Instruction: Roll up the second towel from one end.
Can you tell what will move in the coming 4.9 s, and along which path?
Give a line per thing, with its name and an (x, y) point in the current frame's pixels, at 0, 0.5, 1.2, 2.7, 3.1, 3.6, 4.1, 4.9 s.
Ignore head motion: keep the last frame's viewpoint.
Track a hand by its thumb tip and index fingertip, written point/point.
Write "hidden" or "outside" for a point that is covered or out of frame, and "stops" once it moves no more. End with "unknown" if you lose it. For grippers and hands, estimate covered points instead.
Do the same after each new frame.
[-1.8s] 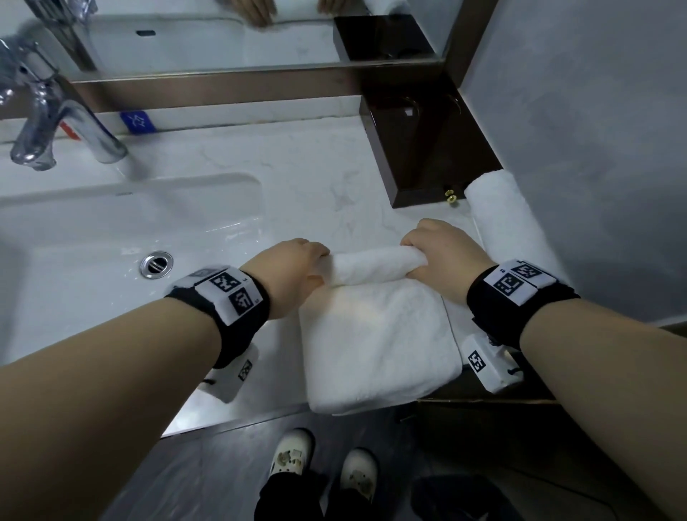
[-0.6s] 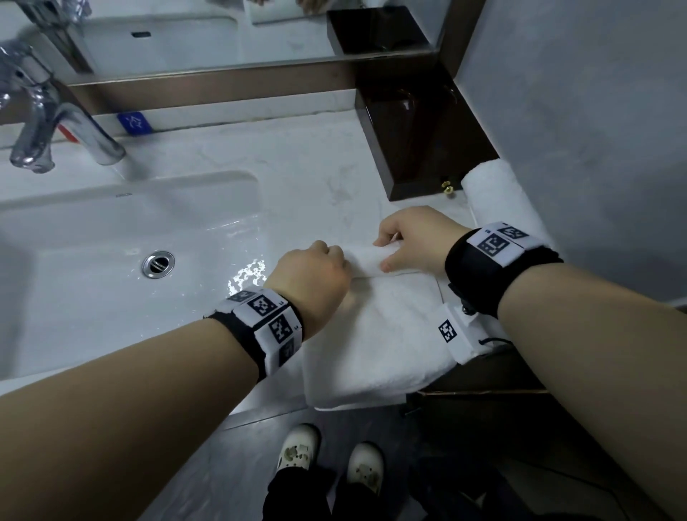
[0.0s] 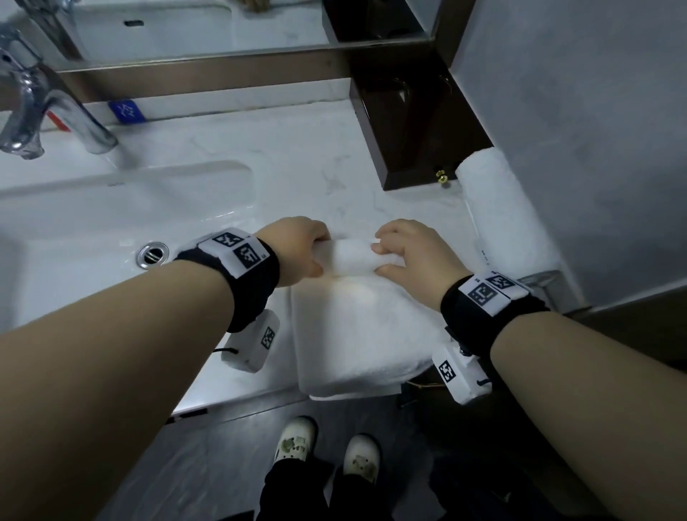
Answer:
white hand towel: (360, 306) (364, 308) (368, 321) (348, 285) (355, 283) (359, 289) (367, 299) (377, 309)
left hand: (319, 268)/(325, 247) (310, 274)/(322, 262) (334, 281)/(334, 276) (306, 239)/(307, 214) (304, 232)/(315, 207) (354, 251)/(347, 192) (372, 277)/(352, 199) (379, 298)/(365, 218)
right hand: (378, 266)/(376, 255) (383, 264)/(379, 232) (387, 282)/(386, 272) (391, 294)/(404, 265) (409, 299)/(424, 294) (405, 310)/(422, 303) (424, 310)/(436, 314) (426, 355)/(450, 351)

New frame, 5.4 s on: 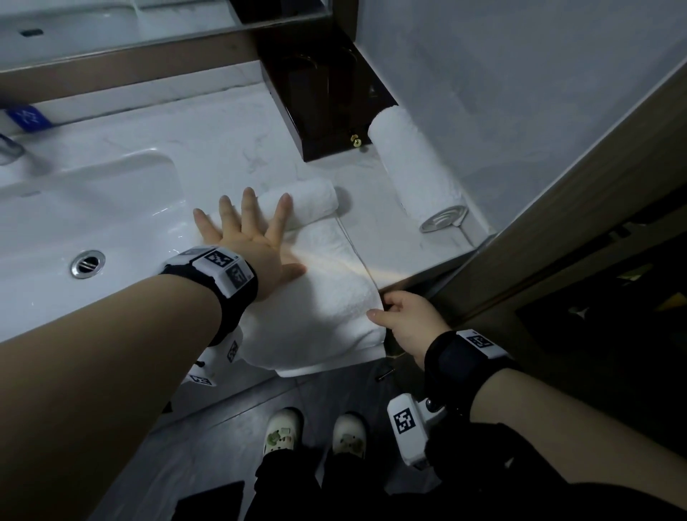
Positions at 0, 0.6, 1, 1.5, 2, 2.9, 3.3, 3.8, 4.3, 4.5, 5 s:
white hand towel: (311, 271) (304, 263) (289, 257) (285, 246) (284, 227) (288, 236) (296, 250) (297, 255) (293, 258) (292, 258) (294, 264)
left hand: (308, 261)/(283, 190) (240, 231)/(285, 206) (259, 218)/(268, 187) (261, 228)/(262, 213) (253, 194)/(265, 165) (273, 225)/(274, 157) (259, 246)/(277, 170) (261, 252)/(285, 179) (247, 205)/(243, 193) (242, 221)/(241, 197) (209, 259)/(236, 201)
right hand: (367, 310)/(373, 304) (371, 287)/(374, 291) (292, 289)/(279, 253) (280, 308)/(268, 250) (267, 262)/(262, 216) (272, 268)/(258, 215) (304, 178)/(302, 154) (305, 200)/(305, 183) (318, 201)/(307, 182) (324, 207)/(306, 180) (322, 204)/(314, 200)

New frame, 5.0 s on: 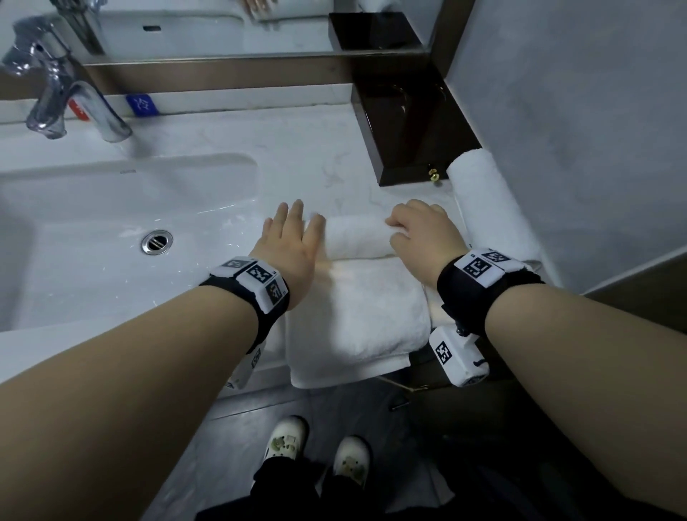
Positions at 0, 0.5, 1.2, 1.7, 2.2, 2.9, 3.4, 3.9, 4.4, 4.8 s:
white hand towel: (356, 285) (357, 290) (364, 296) (332, 256) (338, 237) (349, 235) (349, 236) (348, 240) (357, 221) (353, 220)
left hand: (279, 264)/(314, 214) (269, 282)/(320, 225) (370, 277)/(343, 255) (318, 234)/(298, 210) (316, 214)/(305, 191) (320, 220)/(318, 189) (321, 223)/(327, 192) (334, 219)/(340, 181) (342, 212)/(346, 182) (344, 215)/(345, 184)
right hand: (397, 232)/(388, 227) (385, 249)/(386, 223) (403, 274)/(397, 260) (367, 295)/(365, 260) (370, 280)/(391, 250) (406, 264)/(423, 268) (417, 260)/(430, 259) (411, 265)/(444, 258) (339, 290)/(328, 269) (303, 291)/(294, 265)

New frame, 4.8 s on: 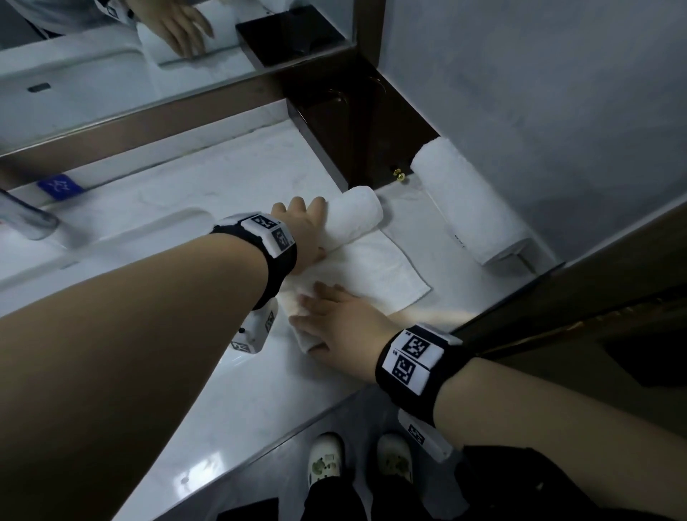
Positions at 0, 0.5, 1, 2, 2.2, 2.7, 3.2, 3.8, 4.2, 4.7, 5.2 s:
white hand towel: (335, 249) (337, 248) (337, 249) (340, 262) (339, 267) (345, 272) (356, 277) (355, 291) (352, 297) (355, 308) (351, 316)
left hand: (324, 246)/(314, 213) (322, 246)/(314, 212) (308, 257)/(321, 214) (340, 307)/(355, 238) (336, 314)/(361, 245) (331, 281)/(336, 221) (317, 290)/(324, 258) (329, 316)/(337, 262) (334, 315)/(339, 265) (328, 319)/(330, 296) (333, 328)/(339, 298)
right hand: (309, 342)/(290, 315) (320, 338)/(308, 339) (335, 320)/(323, 272) (380, 279)/(378, 272) (379, 230)/(373, 204) (376, 248)/(366, 228) (384, 272)/(384, 252) (352, 295)/(378, 276) (348, 321)/(371, 277) (354, 336)/(372, 292) (342, 346)/(353, 312)

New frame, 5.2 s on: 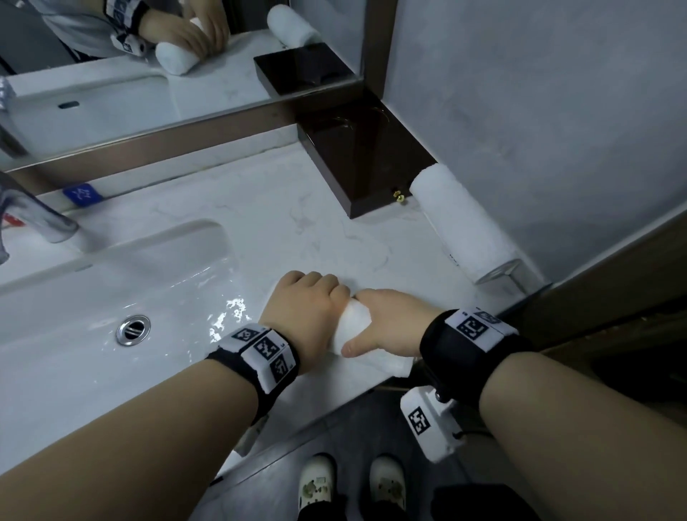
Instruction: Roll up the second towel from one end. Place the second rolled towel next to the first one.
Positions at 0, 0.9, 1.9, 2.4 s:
white hand towel: (349, 325) (361, 312) (405, 241) (400, 227)
left hand: (331, 337)/(338, 309) (339, 312)/(349, 290) (335, 332)/(317, 267) (334, 329)/(320, 274)
right hand: (339, 352)/(351, 322) (356, 331)/(377, 281) (411, 274)/(427, 234) (402, 259)/(421, 219)

